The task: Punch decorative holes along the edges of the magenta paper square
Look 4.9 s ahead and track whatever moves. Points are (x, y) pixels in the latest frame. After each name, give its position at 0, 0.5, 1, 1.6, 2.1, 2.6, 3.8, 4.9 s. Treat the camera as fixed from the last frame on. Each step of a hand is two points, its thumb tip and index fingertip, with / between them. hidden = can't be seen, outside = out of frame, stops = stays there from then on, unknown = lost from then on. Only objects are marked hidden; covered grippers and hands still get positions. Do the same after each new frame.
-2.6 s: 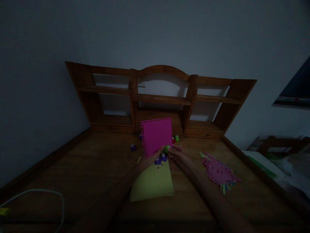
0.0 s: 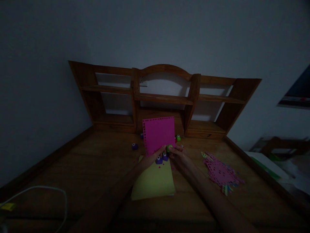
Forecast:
left hand: (165, 146)/(165, 149) (166, 147)/(165, 150) (165, 145)/(163, 143) unknown

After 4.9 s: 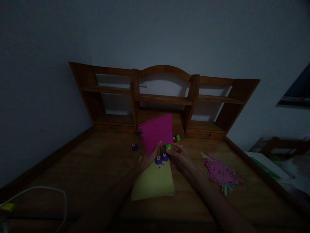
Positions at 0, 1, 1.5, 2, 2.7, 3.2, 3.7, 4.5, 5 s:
magenta paper square: (156, 133) (156, 133) (156, 133) (157, 133) (158, 134) (161, 136) (162, 137) (163, 139) (161, 134)

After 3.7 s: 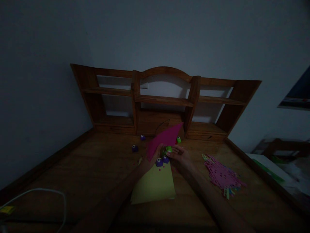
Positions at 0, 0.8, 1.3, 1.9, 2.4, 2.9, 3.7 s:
right hand: (168, 155)/(170, 148) (168, 155)/(170, 147) (171, 150)/(172, 146) stops

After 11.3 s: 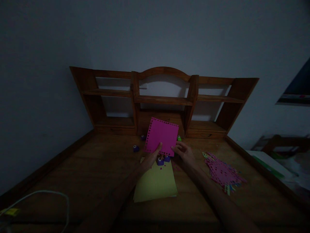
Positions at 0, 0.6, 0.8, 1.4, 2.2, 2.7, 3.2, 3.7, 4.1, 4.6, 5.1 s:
magenta paper square: (162, 137) (171, 132) (171, 132) (171, 132) (165, 134) (159, 135) (154, 134) (156, 133) (157, 134) (153, 133) (149, 133)
purple craft punch: (160, 162) (160, 162) (160, 162) (160, 162) (160, 162) (160, 162) (160, 162) (160, 162) (160, 161) (163, 156) (169, 143)
right hand: (174, 147)/(173, 144) (181, 142)/(181, 141) (181, 142)/(182, 141) (182, 142)/(182, 141) (178, 144)/(179, 142) (173, 147)/(172, 146) (170, 152)/(168, 151) (164, 162)/(163, 154) (162, 165)/(160, 158) (164, 160)/(164, 153) (172, 149)/(171, 145)

